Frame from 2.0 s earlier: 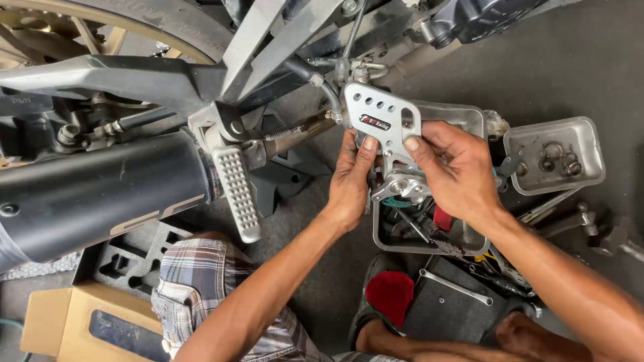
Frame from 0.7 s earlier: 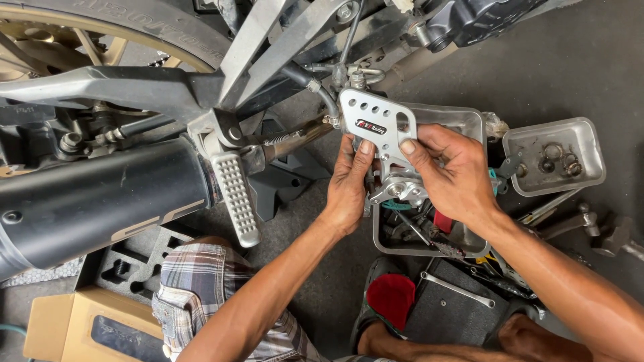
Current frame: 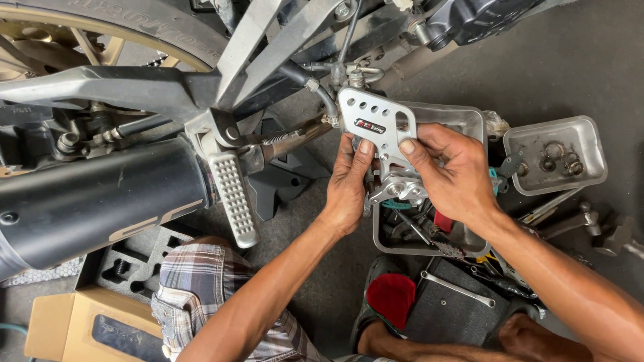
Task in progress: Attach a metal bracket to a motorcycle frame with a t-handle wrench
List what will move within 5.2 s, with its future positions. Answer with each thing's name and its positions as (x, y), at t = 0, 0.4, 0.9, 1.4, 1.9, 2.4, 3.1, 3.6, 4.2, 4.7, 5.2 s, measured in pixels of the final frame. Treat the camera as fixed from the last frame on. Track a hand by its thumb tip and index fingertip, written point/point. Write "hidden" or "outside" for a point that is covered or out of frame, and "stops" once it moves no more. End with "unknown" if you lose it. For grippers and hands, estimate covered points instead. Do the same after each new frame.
silver metal footpeg bracket: (387, 144) (386, 145) (386, 145) (382, 143) (383, 142) (382, 142) (382, 142) (394, 145) (393, 146) (409, 154) (385, 142)
brake master cylinder with hose: (356, 85) (356, 85) (355, 84) (354, 83) (355, 81) (354, 82) (355, 82) (357, 115) (358, 105) (362, 104) (354, 95)
left hand: (371, 141)/(369, 124) (371, 139)/(372, 124) (370, 139)/(371, 125) (372, 134)/(364, 120) (375, 129)/(357, 118) (372, 130)/(353, 121) (367, 135)/(373, 131) (365, 152)/(370, 140) (367, 153)/(363, 136) (365, 152)/(370, 138) (369, 147)/(361, 130)
right hand: (407, 141)/(398, 133) (405, 141)/(395, 135) (405, 142)/(397, 134) (398, 139)/(390, 133) (399, 135)/(391, 130) (398, 135)/(390, 130) (399, 137)/(390, 130) (410, 143)/(403, 135) (413, 145)/(404, 139) (429, 153)/(422, 146) (401, 136)/(397, 138)

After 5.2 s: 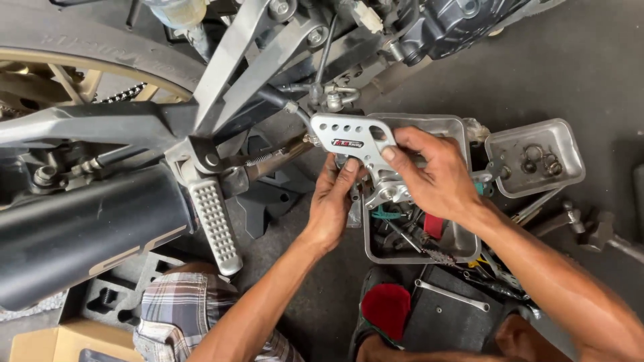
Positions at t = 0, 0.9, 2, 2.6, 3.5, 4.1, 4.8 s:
brake master cylinder with hose: (336, 111) (341, 153) (341, 155) stops
left hand: (353, 160)/(346, 143) (352, 177)/(352, 154) (351, 177)/(352, 170) (353, 178)/(351, 164) (354, 181)/(346, 177) stops

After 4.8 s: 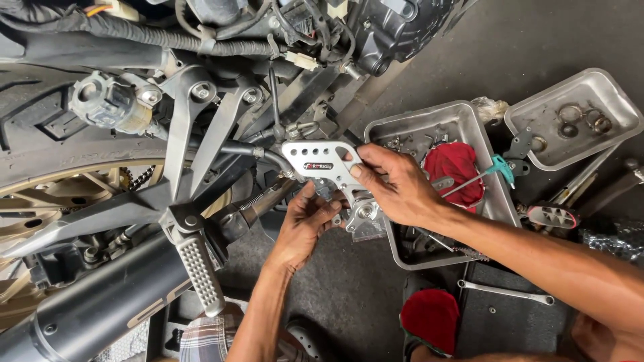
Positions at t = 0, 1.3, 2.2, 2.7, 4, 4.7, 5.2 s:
left hand: (339, 204)/(330, 203) (340, 204)/(329, 202) (341, 202)/(332, 201) (342, 201)/(333, 202) (337, 186)/(333, 201) (339, 183)/(338, 190) (339, 184)/(339, 189)

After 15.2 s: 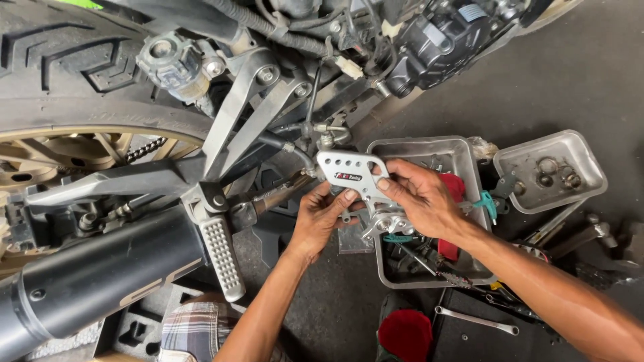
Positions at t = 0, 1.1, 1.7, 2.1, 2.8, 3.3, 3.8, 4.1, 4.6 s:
silver metal footpeg bracket: (366, 190) (434, 193) (435, 202) (387, 183) (377, 176) (379, 178) (378, 171) stops
brake master cylinder with hose: (338, 189) (315, 158) stops
left hand: (355, 191)/(350, 182) (352, 196)/(303, 182) (400, 221)/(395, 160) (374, 198)/(357, 178) (366, 197)/(348, 176) stops
right hand: (383, 184)/(372, 177) (450, 192)/(445, 183) (446, 208)/(461, 193) (405, 183)/(409, 157) (406, 170)/(401, 143) (421, 155)/(420, 126) (481, 137)/(487, 122) (458, 143)/(462, 161) (442, 144)/(447, 129)

